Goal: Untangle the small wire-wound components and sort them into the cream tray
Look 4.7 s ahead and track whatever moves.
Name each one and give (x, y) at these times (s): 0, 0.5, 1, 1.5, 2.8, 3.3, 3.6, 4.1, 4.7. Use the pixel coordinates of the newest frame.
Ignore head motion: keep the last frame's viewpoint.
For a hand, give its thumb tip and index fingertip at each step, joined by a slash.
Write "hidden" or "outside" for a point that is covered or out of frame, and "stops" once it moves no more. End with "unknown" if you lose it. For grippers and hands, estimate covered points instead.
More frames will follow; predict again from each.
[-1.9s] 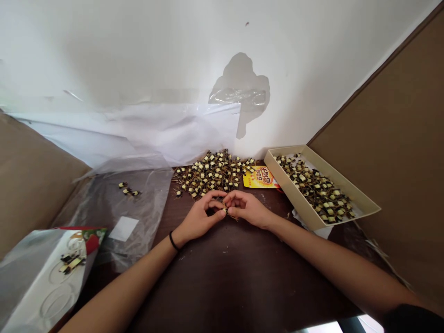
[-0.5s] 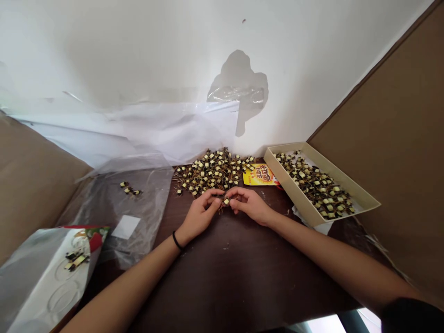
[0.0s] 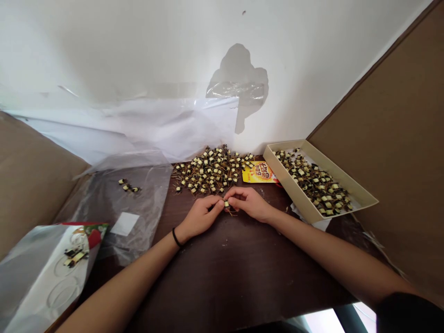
left hand: (225, 202)/(224, 213) (225, 201)/(226, 212) (223, 202)/(223, 215) (222, 205)/(221, 218) (227, 204)/(222, 192) (226, 204)/(225, 199) stops

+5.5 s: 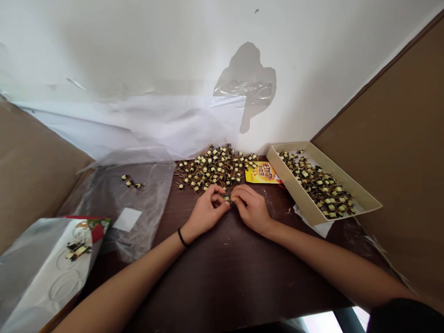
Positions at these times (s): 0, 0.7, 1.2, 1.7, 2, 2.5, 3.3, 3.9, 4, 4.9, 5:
right hand: (234, 196)/(229, 202) (232, 201)/(232, 205) (229, 200)/(228, 190) (228, 204)/(230, 193) (228, 206)/(230, 193) (230, 206)/(229, 192) (227, 206)/(223, 199) (228, 202)/(225, 206) (228, 202)/(224, 207) (228, 200)/(230, 207) (228, 200)/(230, 207)

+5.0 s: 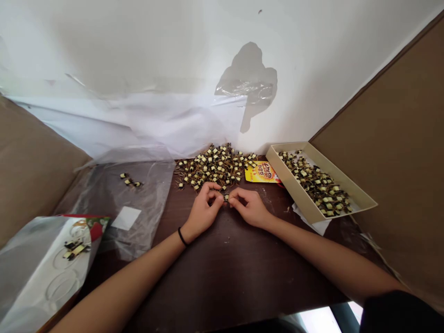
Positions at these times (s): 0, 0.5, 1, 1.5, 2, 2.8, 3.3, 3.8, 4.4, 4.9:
right hand: (228, 199)/(230, 206) (228, 200)/(230, 205) (230, 200)/(229, 206) (231, 197)/(230, 203) (232, 199)/(229, 203) (227, 203)/(223, 206) (229, 206)/(225, 207) (228, 199)/(225, 193) (227, 201)/(225, 194) (229, 201)/(225, 191)

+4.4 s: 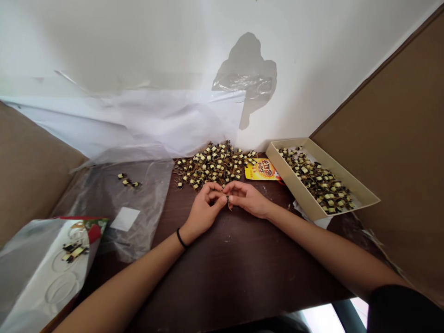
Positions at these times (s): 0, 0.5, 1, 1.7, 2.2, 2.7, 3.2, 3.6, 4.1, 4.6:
left hand: (229, 197)/(221, 191) (223, 191)/(216, 186) (222, 190)/(215, 187) (222, 191)/(211, 185) (221, 191)/(211, 182) (227, 194)/(218, 184) (229, 198)/(218, 182) (225, 194)/(215, 182) (225, 195)/(216, 184) (228, 199)/(221, 188)
right hand: (227, 200)/(224, 193) (229, 200)/(225, 190) (228, 197)/(225, 199) (224, 204)/(228, 213) (232, 197)/(229, 202) (228, 195)/(224, 197) (229, 195)/(228, 197) (226, 199)/(225, 198) (234, 192)/(229, 192) (231, 194)/(226, 193)

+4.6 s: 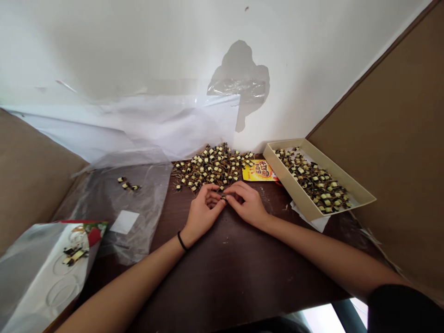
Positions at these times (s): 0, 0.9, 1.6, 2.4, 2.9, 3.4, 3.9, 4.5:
right hand: (228, 196)/(223, 195) (227, 197)/(225, 199) (228, 194)/(227, 199) (229, 194)/(229, 200) (233, 194)/(228, 194) (229, 195)/(227, 197) (229, 196)/(229, 201) (227, 200)/(228, 205)

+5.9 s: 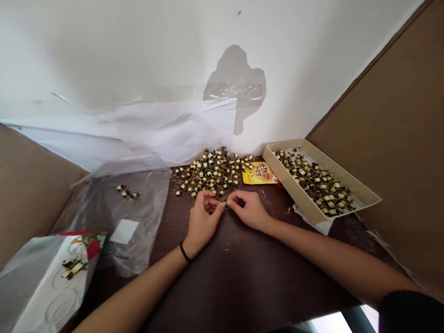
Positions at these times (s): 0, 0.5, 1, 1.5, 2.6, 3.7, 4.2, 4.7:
left hand: (223, 203)/(214, 197) (224, 205)/(216, 198) (224, 206)/(218, 204) (224, 206)/(214, 204) (228, 208)/(222, 200) (227, 207)/(224, 199) (226, 205)/(221, 201) (224, 205)/(220, 199)

